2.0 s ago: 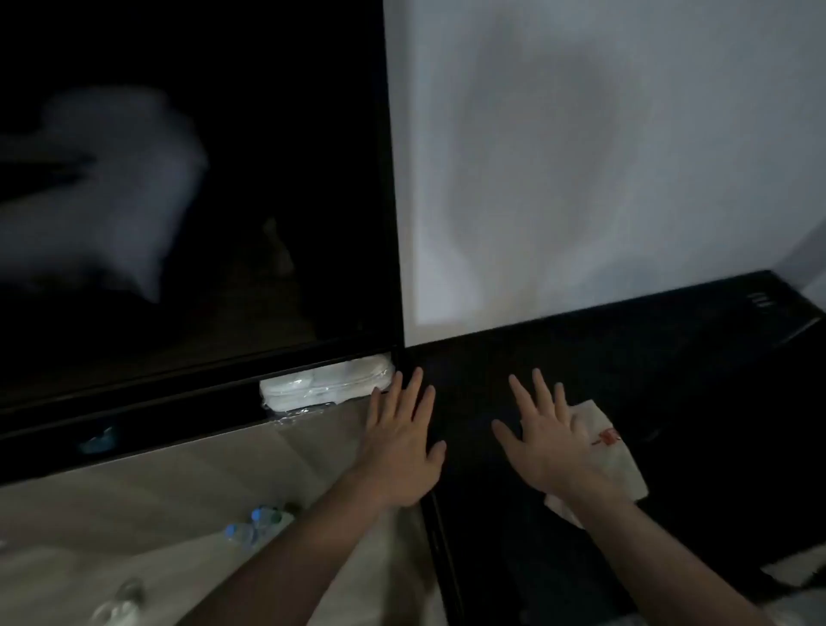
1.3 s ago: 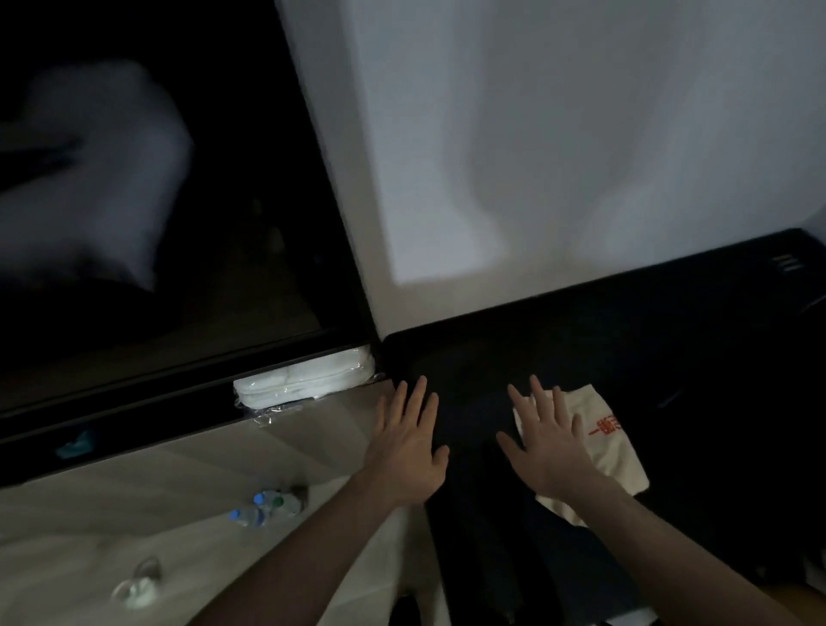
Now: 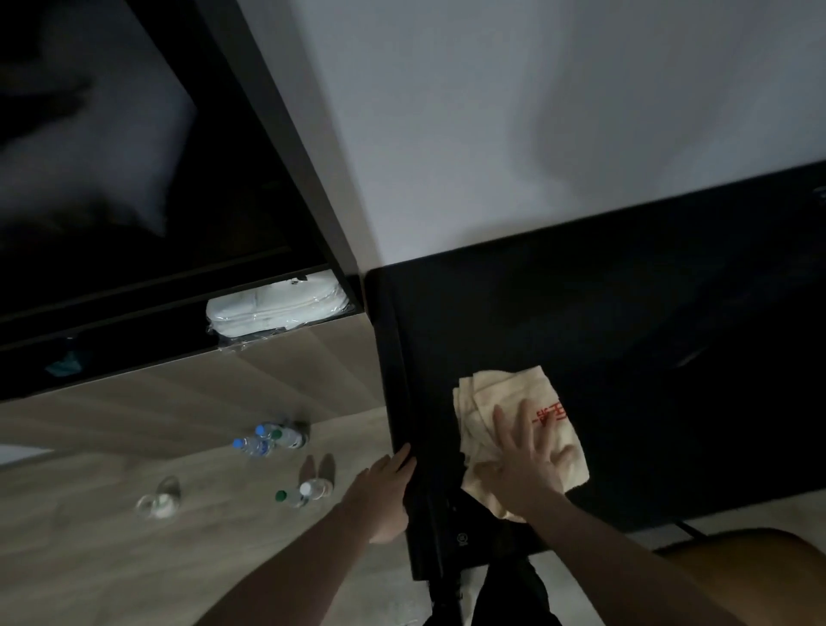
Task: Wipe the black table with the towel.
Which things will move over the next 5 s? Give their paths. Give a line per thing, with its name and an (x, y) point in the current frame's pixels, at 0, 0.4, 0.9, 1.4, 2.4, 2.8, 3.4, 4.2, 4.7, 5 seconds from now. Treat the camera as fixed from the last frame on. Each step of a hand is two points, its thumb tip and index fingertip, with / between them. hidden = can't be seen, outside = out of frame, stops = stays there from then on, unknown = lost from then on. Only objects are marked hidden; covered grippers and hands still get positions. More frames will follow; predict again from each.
beige towel with red print: (519, 439) (497, 500) (638, 472) (694, 432) outside outside outside outside outside (811, 408)
left hand: (400, 498)/(414, 450) (392, 515)/(411, 458) (477, 488)/(494, 431) (531, 452)/(545, 399) (686, 384)/(697, 342) (764, 363)/(774, 309) (722, 382)/(741, 334) (769, 326)/(789, 285) (700, 353)/(718, 311) (604, 399)/(622, 350)
right hand: (476, 461)/(500, 403) (466, 538)/(477, 480) (601, 495)/(638, 445) (651, 449)/(689, 408) (823, 400)/outside outside outside outside outside (763, 405)/(810, 394)

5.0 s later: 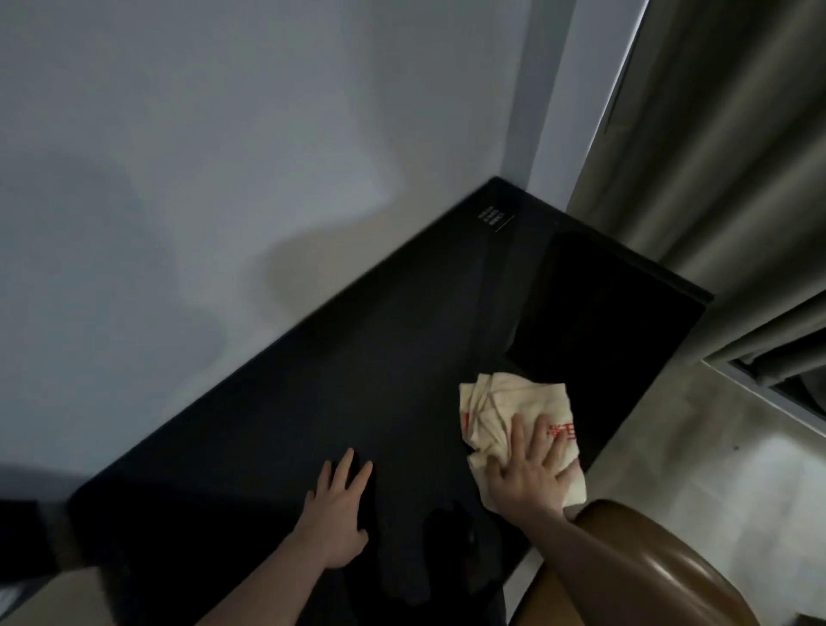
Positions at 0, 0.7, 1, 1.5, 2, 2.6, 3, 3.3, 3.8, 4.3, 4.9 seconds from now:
beige towel with red print: (520, 439) (506, 423) (506, 419) (415, 556) outside outside outside outside outside (401, 523) (470, 432)
left hand: (362, 531)/(367, 458) (326, 610)/(336, 490) (321, 601)/(334, 499) outside/(243, 622) outside outside outside outside/(298, 592) outside (276, 611)/(272, 561) (368, 518)/(356, 476)
right hand: (490, 454)/(521, 417) (477, 443)/(502, 398) (476, 438)/(502, 396) (381, 582)/(414, 523) outside outside/(363, 587) outside/(403, 570) outside/(427, 569) outside/(257, 615) (389, 559)/(401, 487) (425, 462)/(460, 410)

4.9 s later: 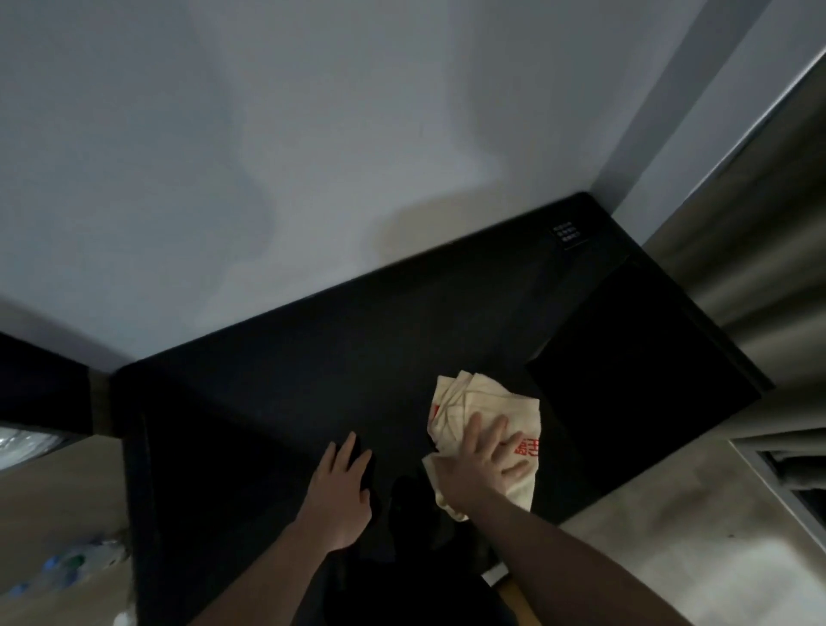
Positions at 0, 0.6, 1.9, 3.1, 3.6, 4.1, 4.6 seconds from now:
beige towel with red print: (484, 439) (557, 413) (656, 389) (615, 379) (541, 425) (550, 387) (482, 446)
left hand: (368, 482)/(367, 441) (419, 444)/(416, 402) (513, 410)/(522, 347) (458, 443)/(462, 391) (363, 504)/(374, 441) (375, 487)/(381, 426) (282, 540)/(293, 475)
right hand: (433, 451)/(480, 415) (516, 419)/(561, 393) (619, 391)/(657, 372) (576, 381)/(610, 365) (496, 433)/(541, 406) (507, 394)/(549, 373) (438, 454)/(480, 428)

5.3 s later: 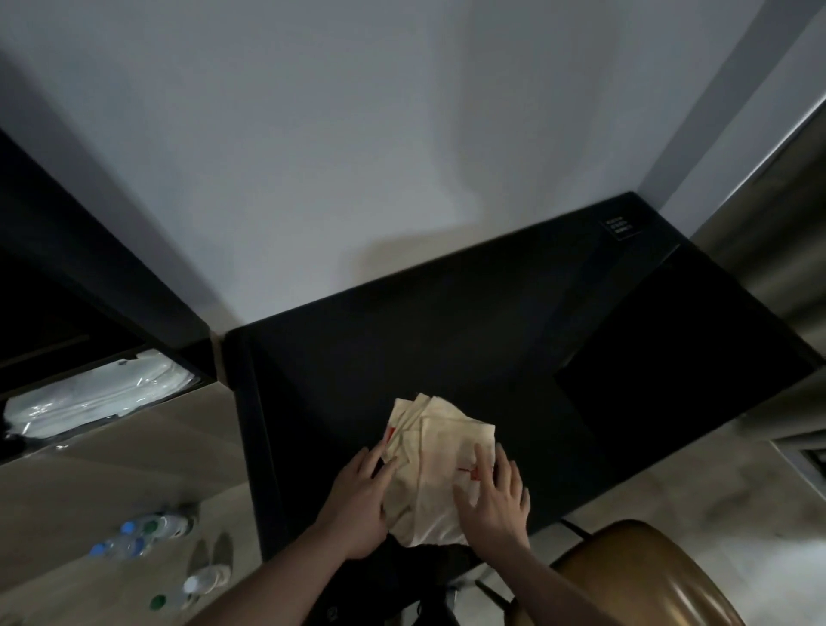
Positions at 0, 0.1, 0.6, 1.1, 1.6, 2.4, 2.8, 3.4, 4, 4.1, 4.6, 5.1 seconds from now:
beige towel with red print: (436, 470) (440, 469) (408, 473) (277, 481) (296, 463) (418, 436) (437, 431) (576, 352) (606, 352) (622, 349) (709, 277) (710, 280)
left hand: (395, 505)/(398, 446) (444, 497)/(444, 442) (433, 511)/(423, 456) (307, 510)/(294, 459) (344, 468)/(318, 440) (373, 459)/(366, 424) (364, 454)/(360, 424) (498, 382)/(487, 356) (512, 388)/(503, 357) (522, 381)/(513, 350) (585, 337)/(576, 301) (573, 346)/(565, 314)
right hand: (454, 476)/(480, 440) (482, 483)/(507, 447) (472, 507)/(493, 463) (387, 541)/(414, 490) (457, 488)/(474, 443) (425, 455)/(433, 404) (419, 471)/(429, 412) (559, 373)/(570, 337) (582, 376)/(600, 341) (598, 368)/(618, 336) (674, 286)/(703, 274) (674, 292)/(703, 279)

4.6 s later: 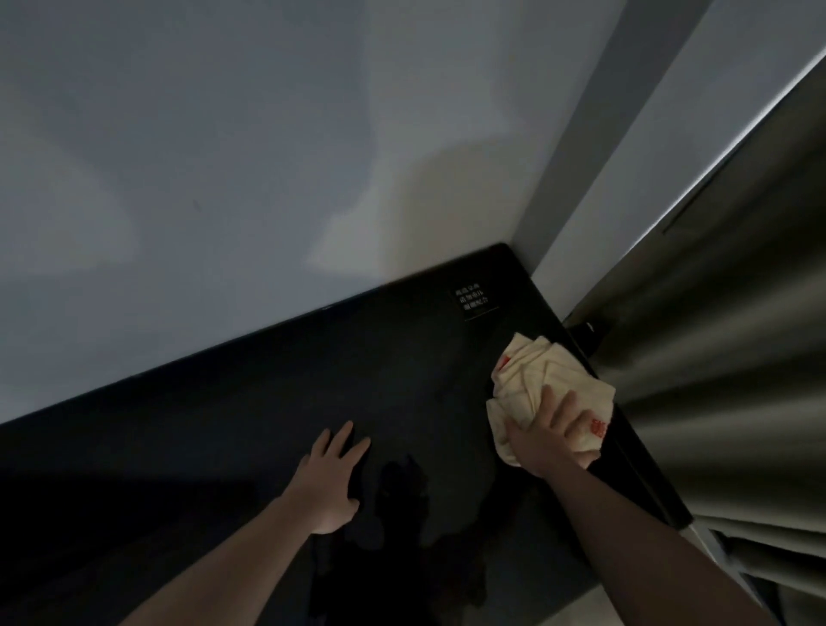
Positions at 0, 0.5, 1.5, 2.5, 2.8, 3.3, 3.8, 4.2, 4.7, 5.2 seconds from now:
beige towel with red print: (549, 401) (546, 410) (556, 388) (361, 503) (374, 468) (164, 572) outside outside outside outside
left hand: (357, 499)/(367, 433) (331, 519)/(343, 456) (323, 493)/(339, 431) outside/(119, 565) (107, 614)/(141, 534) outside outside outside/(63, 601) outside outside
right hand: (500, 414)/(547, 391) (497, 424)/(542, 401) (505, 389)/(555, 376) (308, 524)/(361, 481) (323, 485)/(375, 447) (75, 616)/(162, 554) outside/(110, 620) outside/(189, 594) outside outside/(155, 625)

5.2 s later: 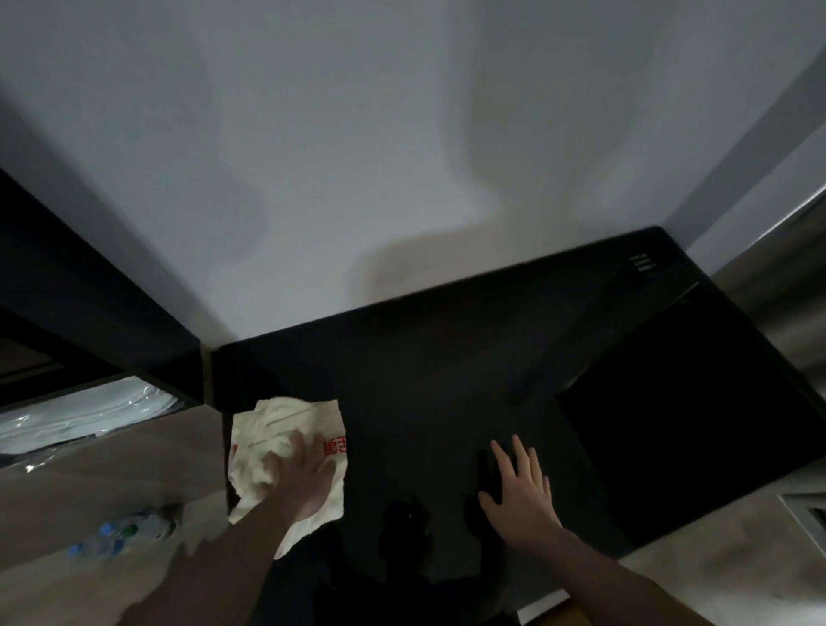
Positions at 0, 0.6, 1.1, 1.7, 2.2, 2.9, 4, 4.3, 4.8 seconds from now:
beige towel with red print: (287, 469) (466, 417) (469, 416) (625, 336) (685, 307) (720, 303) (598, 373) (597, 351) (495, 390)
left hand: (320, 456)/(310, 439) (485, 387)/(468, 402) (400, 434)/(403, 417) (546, 376)/(536, 353) (578, 375)/(570, 344) (566, 379)/(557, 332) (414, 496)/(406, 414) (413, 492)/(410, 409) (361, 496)/(357, 437)
right hand: (481, 489)/(497, 437) (530, 423)/(535, 380) (457, 453)/(458, 397) (606, 353)/(619, 323) (666, 319)/(683, 298) (685, 312)/(715, 301) (559, 392)/(592, 367) (557, 371)/(591, 348) (448, 414)/(484, 386)

